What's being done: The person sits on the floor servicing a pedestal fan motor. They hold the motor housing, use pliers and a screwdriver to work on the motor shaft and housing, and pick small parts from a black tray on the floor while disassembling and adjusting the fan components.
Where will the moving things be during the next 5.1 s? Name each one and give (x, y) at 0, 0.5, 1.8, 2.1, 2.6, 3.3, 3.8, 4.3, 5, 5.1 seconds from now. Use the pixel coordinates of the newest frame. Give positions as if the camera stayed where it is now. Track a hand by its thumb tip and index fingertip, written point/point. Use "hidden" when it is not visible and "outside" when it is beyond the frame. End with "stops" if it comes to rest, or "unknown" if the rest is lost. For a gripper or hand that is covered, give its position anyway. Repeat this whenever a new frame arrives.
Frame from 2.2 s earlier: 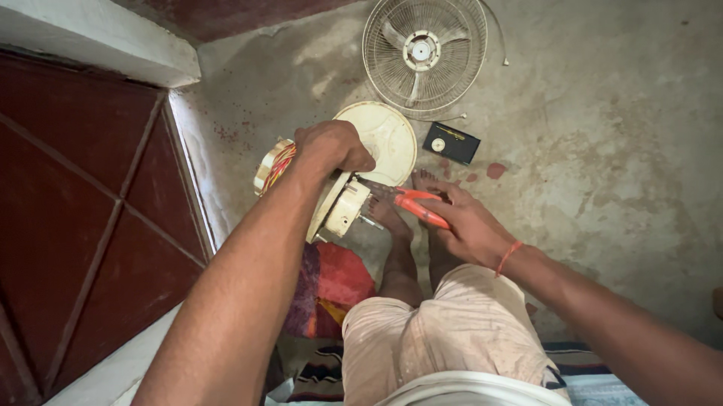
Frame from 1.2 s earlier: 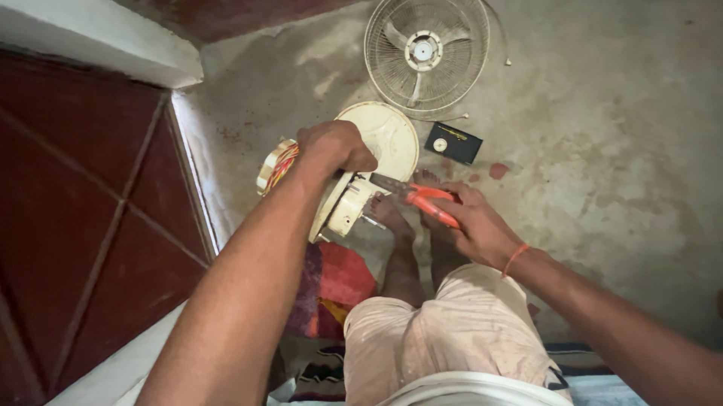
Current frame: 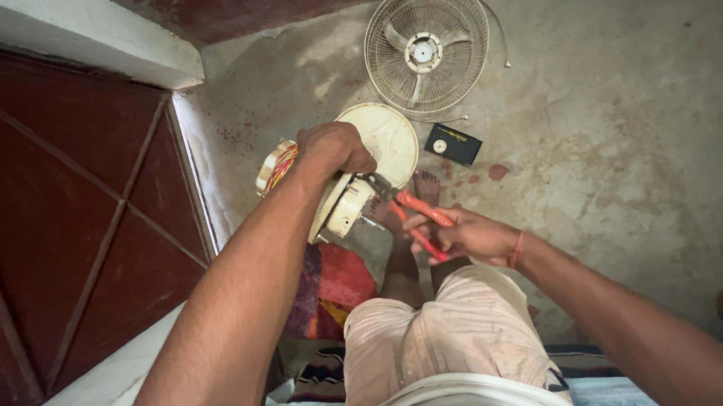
orange-handled pliers: (409, 211) (407, 194) (408, 194) (406, 210) (414, 194) (409, 192) (418, 205) (415, 193) stops
right hand: (444, 248)/(410, 224) (437, 226)/(412, 199) (435, 224)/(417, 205) (446, 238)/(419, 234) (446, 224)/(421, 198) (440, 223)/(420, 200) (446, 241)/(415, 223) (443, 226)/(423, 198) stops

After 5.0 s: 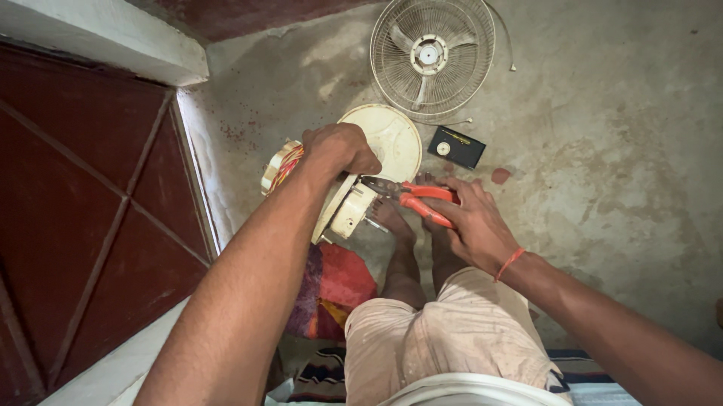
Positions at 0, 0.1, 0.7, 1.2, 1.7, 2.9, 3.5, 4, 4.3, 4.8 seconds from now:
orange-handled pliers: (413, 196) (412, 196) (424, 196) (412, 196) (423, 194) (419, 202) (411, 196) (413, 212) (422, 199) (408, 203)
right hand: (448, 229)/(423, 203) (445, 228)/(423, 203) (452, 234)/(426, 211) (443, 227)/(420, 201) (449, 237)/(424, 217) (451, 236)/(420, 207) (437, 228)/(419, 200) (449, 250)/(420, 234) (457, 233)/(427, 201) (438, 232)/(417, 213)

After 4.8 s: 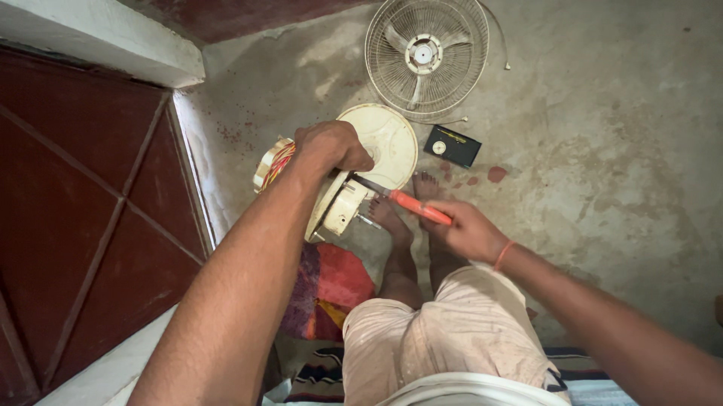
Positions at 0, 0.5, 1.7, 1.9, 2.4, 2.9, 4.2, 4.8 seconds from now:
orange-handled pliers: (402, 200) (413, 198) (400, 213) (411, 204) (419, 179) (401, 193) (412, 187) (396, 199)
right hand: (432, 228)/(411, 210) (441, 231)/(419, 204) (442, 247)/(409, 231) (439, 250)/(414, 231) (418, 208)/(410, 207) (422, 221)/(401, 198) (430, 216)/(405, 192) (416, 223)/(401, 209)

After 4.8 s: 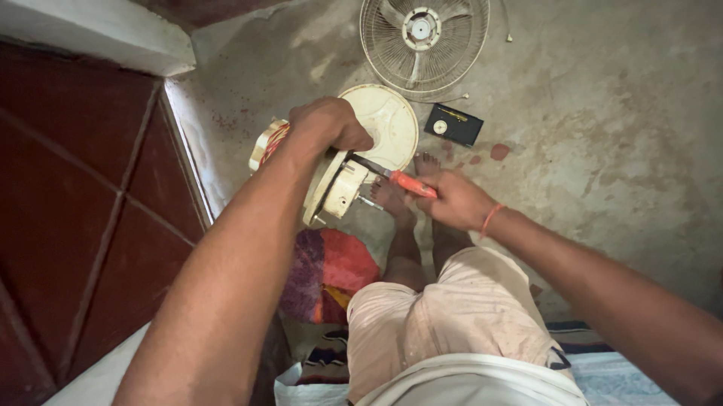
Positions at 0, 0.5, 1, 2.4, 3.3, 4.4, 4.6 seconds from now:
left hand: (357, 146)/(341, 144) (353, 146)/(330, 149) (350, 147)/(332, 150) (354, 146)/(335, 145) (352, 146)/(332, 145) (352, 145)/(328, 150) (350, 145)/(327, 153)
right hand: (419, 202)/(403, 188) (431, 206)/(408, 179) (422, 209)/(399, 191) (430, 202)/(405, 172) (431, 216)/(403, 209) (420, 196)/(406, 182) (430, 210)/(407, 212)

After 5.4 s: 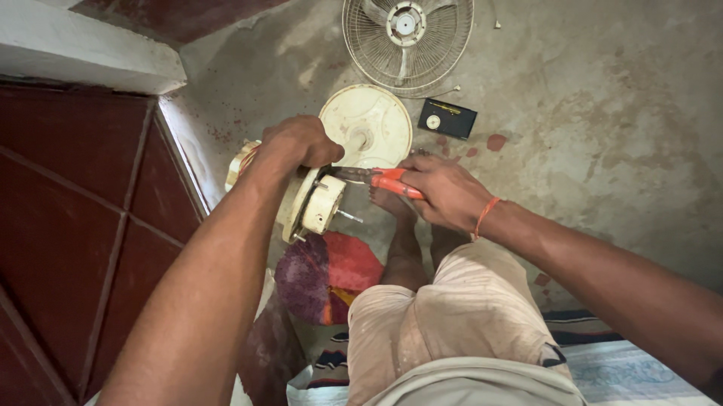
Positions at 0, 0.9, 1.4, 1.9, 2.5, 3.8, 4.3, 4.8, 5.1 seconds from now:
orange-handled pliers: (381, 179) (384, 180) (382, 177) (386, 183) (380, 178) (380, 179) (397, 177) (381, 179) (391, 194)
right hand: (410, 196)/(389, 180) (419, 202)/(393, 180) (414, 200)/(391, 178) (419, 211)/(391, 193) (416, 201)/(389, 179) (418, 203)/(391, 181) (425, 203)/(405, 187) (419, 199)/(393, 178) (422, 219)/(397, 214)

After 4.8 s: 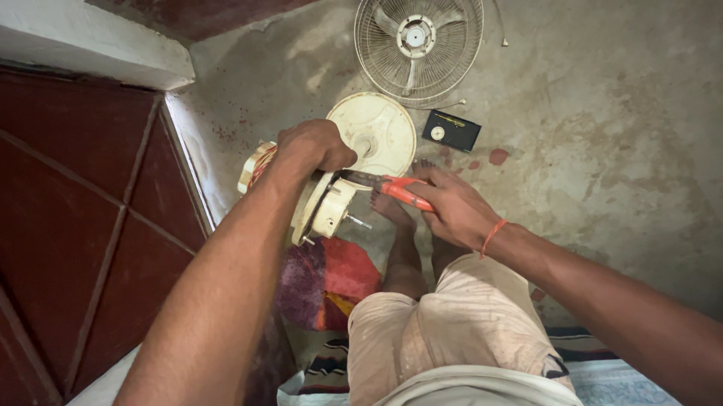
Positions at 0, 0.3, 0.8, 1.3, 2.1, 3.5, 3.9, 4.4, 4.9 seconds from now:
orange-handled pliers: (389, 186) (397, 202) (396, 184) (391, 202) (395, 183) (394, 182) (391, 190) (401, 186) (392, 189)
right hand: (426, 208)/(401, 186) (427, 228)/(402, 222) (432, 211)/(403, 187) (424, 225)/(397, 220) (427, 210)/(405, 184) (425, 210)/(402, 181) (424, 215)/(405, 198) stops

